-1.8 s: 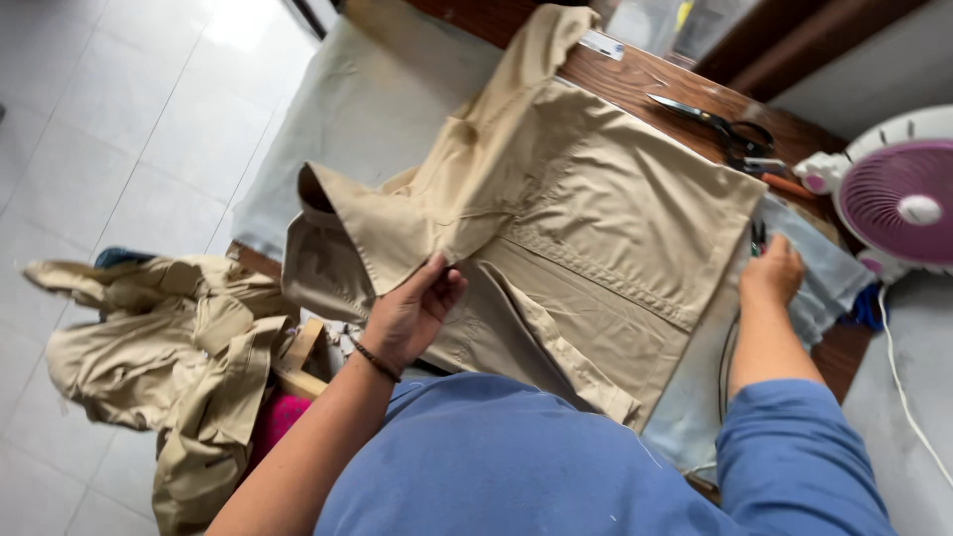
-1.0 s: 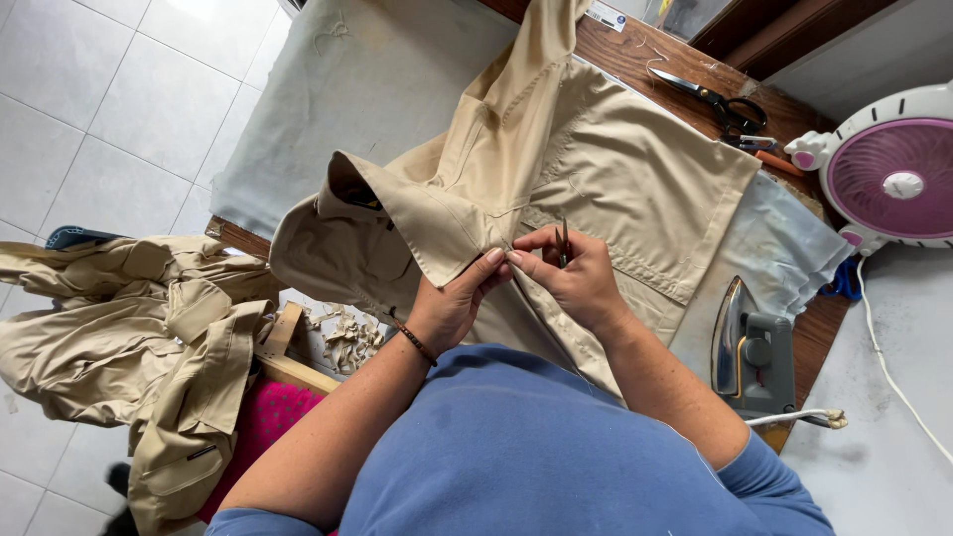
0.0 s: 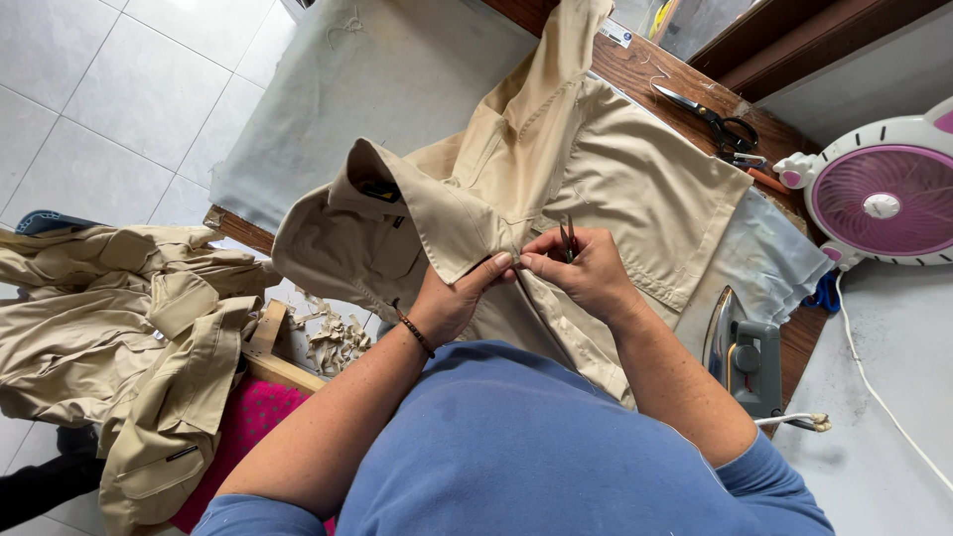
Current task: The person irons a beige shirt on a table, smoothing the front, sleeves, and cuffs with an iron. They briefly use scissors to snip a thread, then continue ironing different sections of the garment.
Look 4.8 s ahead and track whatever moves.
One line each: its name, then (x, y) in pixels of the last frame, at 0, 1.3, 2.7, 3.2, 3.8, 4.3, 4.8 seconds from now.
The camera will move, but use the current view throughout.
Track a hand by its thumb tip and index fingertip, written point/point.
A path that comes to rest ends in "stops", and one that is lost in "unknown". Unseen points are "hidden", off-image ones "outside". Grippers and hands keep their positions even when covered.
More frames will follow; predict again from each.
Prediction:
red and green thread snips: (569, 243) (571, 250) (544, 266) (581, 242) (569, 253) (566, 262) (560, 255)
left hand: (509, 262)/(506, 253) (513, 262)/(512, 263) stops
right hand: (525, 269)/(525, 260) (528, 270)/(532, 259) (528, 281)/(545, 271) (545, 258)/(550, 248) (538, 271)/(543, 263) (537, 272)/(542, 267) (537, 266)/(548, 260)

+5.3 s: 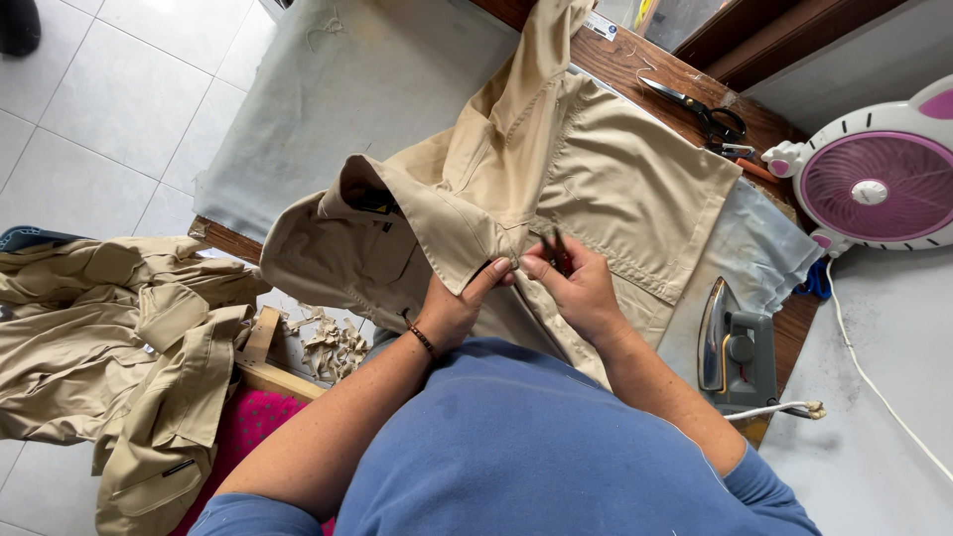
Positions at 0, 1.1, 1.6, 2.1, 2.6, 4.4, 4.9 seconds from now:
beige long-sleeved shirt: (517, 211) (524, 204) (520, 242) (474, 304) (345, 324) (304, 187) (320, 190)
red and green thread snips: (557, 253) (652, 304) (655, 318) (659, 333) (662, 349) stops
left hand: (511, 262)/(511, 268) (403, 206)/(413, 206) (299, 293)/(314, 253) (361, 391)/(370, 342) (122, 414)/(100, 410) unknown
right hand: (524, 266)/(531, 258) (635, 317)/(636, 307) (655, 327)/(677, 304) (481, 215)/(458, 227) (444, 263)/(405, 260) (759, 306)/(784, 289) (789, 339)/(804, 327)

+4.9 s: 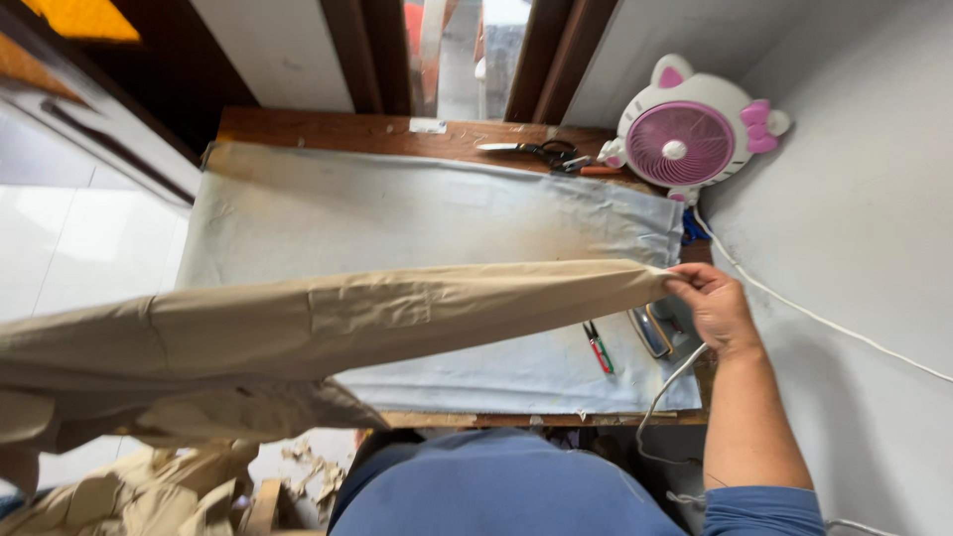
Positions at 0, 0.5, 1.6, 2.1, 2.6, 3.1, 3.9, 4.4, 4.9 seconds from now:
beige long-sleeved shirt: (246, 345) (255, 306) (304, 262) (309, 261) (313, 260) (324, 249) (336, 262) stops
right hand: (669, 290)/(674, 276) (669, 284)/(675, 283) (604, 288)/(616, 298) (584, 300)/(573, 274) (584, 312)/(572, 289) (584, 323)/(593, 334) (499, 324)/(557, 298) (492, 331)/(508, 305) (496, 327)/(522, 297)

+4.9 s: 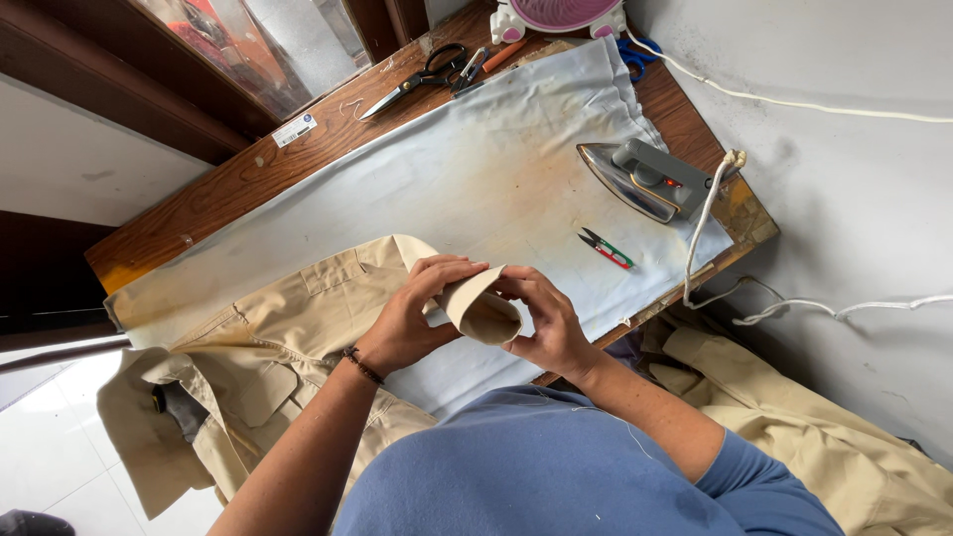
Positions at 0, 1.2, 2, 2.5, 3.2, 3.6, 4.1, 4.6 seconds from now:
beige long-sleeved shirt: (298, 354) (290, 349) (291, 359) (290, 361) (306, 377) stops
grey electric iron: (645, 180) (645, 180) (645, 180) (645, 180) (579, 203) (544, 193) (521, 213) (475, 251)
left hand: (480, 336)/(484, 275) (523, 249)/(515, 236) (517, 257)/(535, 217) (515, 262)/(538, 231) (518, 260)/(540, 229) (506, 269)/(513, 224) (388, 313)/(360, 284) (373, 330)/(345, 301)
right hand: (491, 341)/(498, 292) (533, 253)/(543, 228) (564, 198)/(570, 201) (544, 208)/(534, 193) (569, 190)/(591, 172) (535, 181)/(557, 166) (512, 200)/(533, 185) (457, 249)/(479, 230)

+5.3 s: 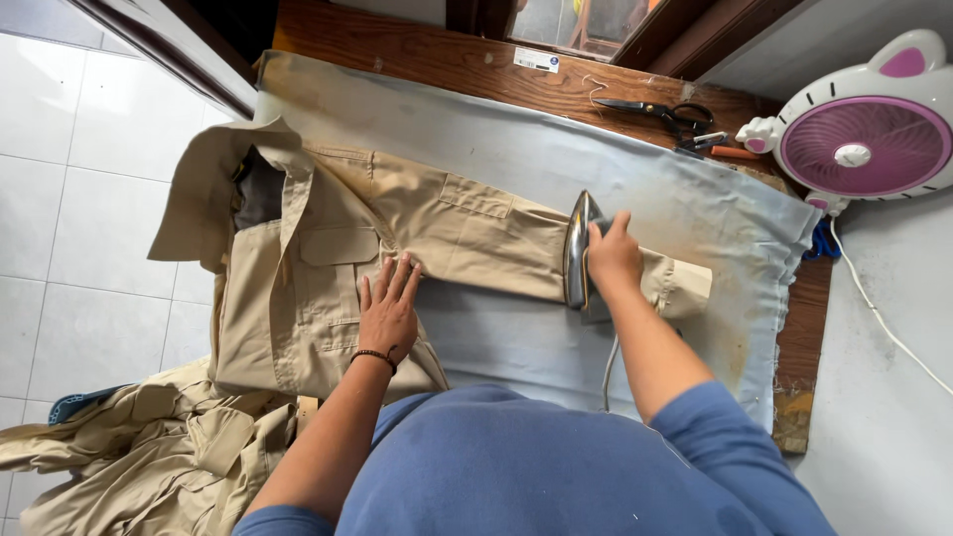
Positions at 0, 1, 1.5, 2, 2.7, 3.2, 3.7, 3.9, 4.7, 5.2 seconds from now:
beige long-sleeved shirt: (350, 253) (350, 253) (358, 265) (367, 280) (366, 279) (361, 279) (355, 277) (349, 273) stops
grey electric iron: (588, 253) (442, 246) (410, 246) (402, 222) (416, 253) (480, 227) (495, 239) (486, 228) (552, 236) (576, 263)
left hand: (406, 319)/(421, 275) (406, 343)/(393, 297) (298, 307)/(258, 280) (273, 332)/(278, 339) (273, 327)/(279, 336) (271, 327)/(277, 337) (271, 326)/(276, 337) (270, 324)/(273, 334) stops
right hand: (594, 232)/(617, 228) (425, 231)/(446, 221) (391, 236)/(414, 223) (381, 200)/(402, 187) (398, 244)/(421, 228) (468, 208)/(492, 200) (485, 222)/(510, 213) (474, 209)/(499, 194) (549, 217)/(574, 214) (576, 247)/(600, 247)

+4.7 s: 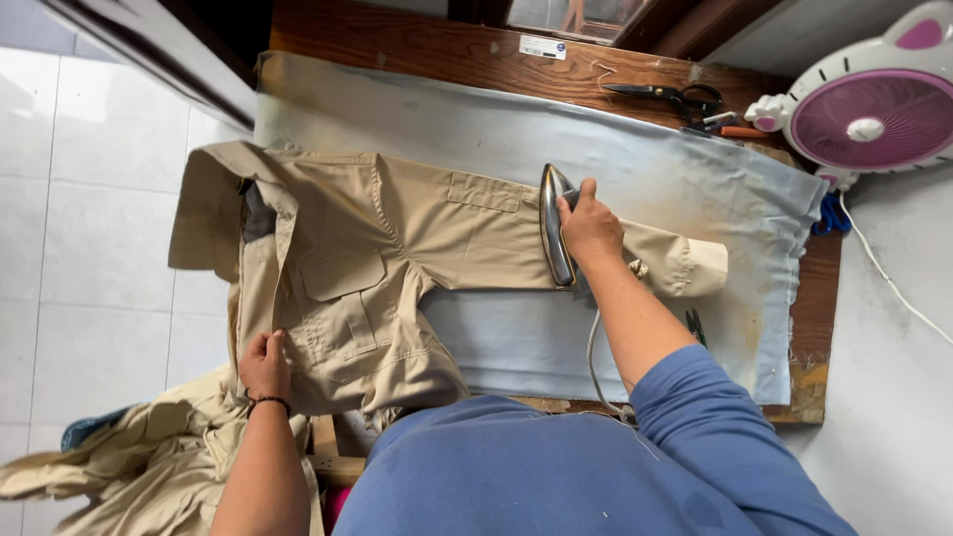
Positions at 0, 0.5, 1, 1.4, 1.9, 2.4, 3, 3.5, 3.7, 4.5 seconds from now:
beige long-sleeved shirt: (353, 275) (353, 273) (350, 272) (364, 268) (364, 265) (373, 268) (411, 302) (401, 308) (381, 295) (302, 393)
grey electric iron: (563, 228) (587, 253) (634, 253) (650, 263) (652, 264) (696, 292) (736, 258) (760, 271) stops
left hand: (280, 333)/(282, 345) (282, 331)/(284, 342) (284, 333)/(282, 347) (299, 285)/(267, 272) (277, 182)/(227, 184) (247, 197)/(260, 197) (470, 402)/(440, 368) (471, 334)/(421, 334) (452, 339)/(438, 351) outside/(337, 519)
right hand: (561, 209)/(584, 205) (590, 237)/(613, 236) (647, 230)/(671, 230) (671, 239)/(690, 249) (671, 240)/(693, 245) (721, 269)/(741, 277) (748, 242)/(772, 239) (677, 344)/(688, 325) (617, 344)/(625, 331) (248, 316)/(297, 299)

